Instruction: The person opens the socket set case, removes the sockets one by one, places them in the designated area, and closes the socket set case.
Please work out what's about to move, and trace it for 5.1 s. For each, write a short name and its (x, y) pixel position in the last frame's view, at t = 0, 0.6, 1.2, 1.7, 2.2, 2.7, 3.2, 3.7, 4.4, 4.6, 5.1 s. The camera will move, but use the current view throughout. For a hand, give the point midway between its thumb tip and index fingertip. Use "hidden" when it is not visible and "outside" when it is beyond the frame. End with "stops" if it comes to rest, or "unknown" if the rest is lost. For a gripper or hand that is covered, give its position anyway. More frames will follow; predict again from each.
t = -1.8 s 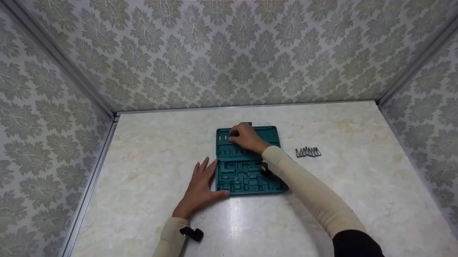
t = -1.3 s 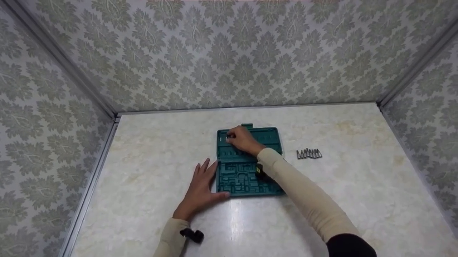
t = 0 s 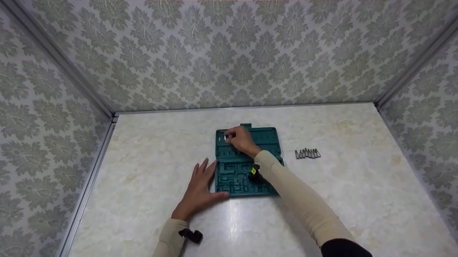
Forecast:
small metal bit socket: (226, 138) (227, 134) (228, 130) (247, 128) (263, 133) (276, 140) (293, 144) (313, 146) (322, 152) stops
right hand: (221, 136) (222, 135) (223, 131) (242, 127) (258, 134) (270, 140) (288, 143) (307, 145) (316, 150) stops

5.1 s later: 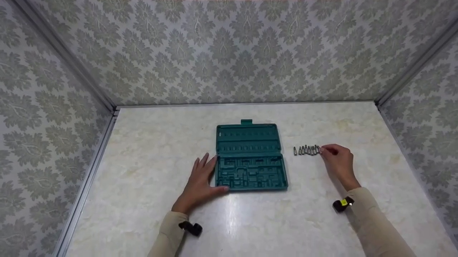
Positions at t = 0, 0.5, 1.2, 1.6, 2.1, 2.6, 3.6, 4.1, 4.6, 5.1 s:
right hand: (316, 147) (308, 143) (279, 137) (265, 134) (249, 131) (235, 130) (221, 130) (216, 132) stops

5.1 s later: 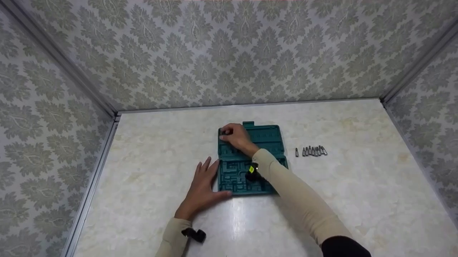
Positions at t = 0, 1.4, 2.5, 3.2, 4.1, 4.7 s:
small metal bit socket: (221, 133) (251, 131) (301, 140) (330, 146) (329, 149) (327, 150)
right hand: (217, 133) (246, 131) (295, 140) (324, 146) stops

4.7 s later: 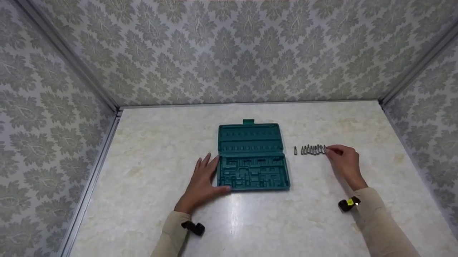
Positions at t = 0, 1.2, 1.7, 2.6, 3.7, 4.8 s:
right hand: (321, 147) (295, 134) (275, 128) (266, 124) (268, 119) (276, 115)

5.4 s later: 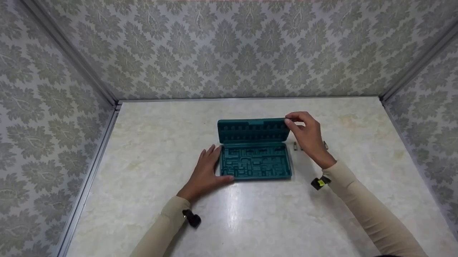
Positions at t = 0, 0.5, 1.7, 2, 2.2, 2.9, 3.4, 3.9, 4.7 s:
green plastic socket set case: (255, 148) (255, 152) (256, 159) stops
right hand: (282, 118) (283, 125) (286, 145) (287, 150) (287, 152) (285, 156) (284, 160) (283, 166) (272, 167)

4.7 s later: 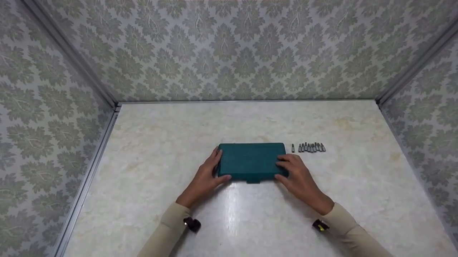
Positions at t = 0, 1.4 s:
right hand: (270, 169) (253, 169)

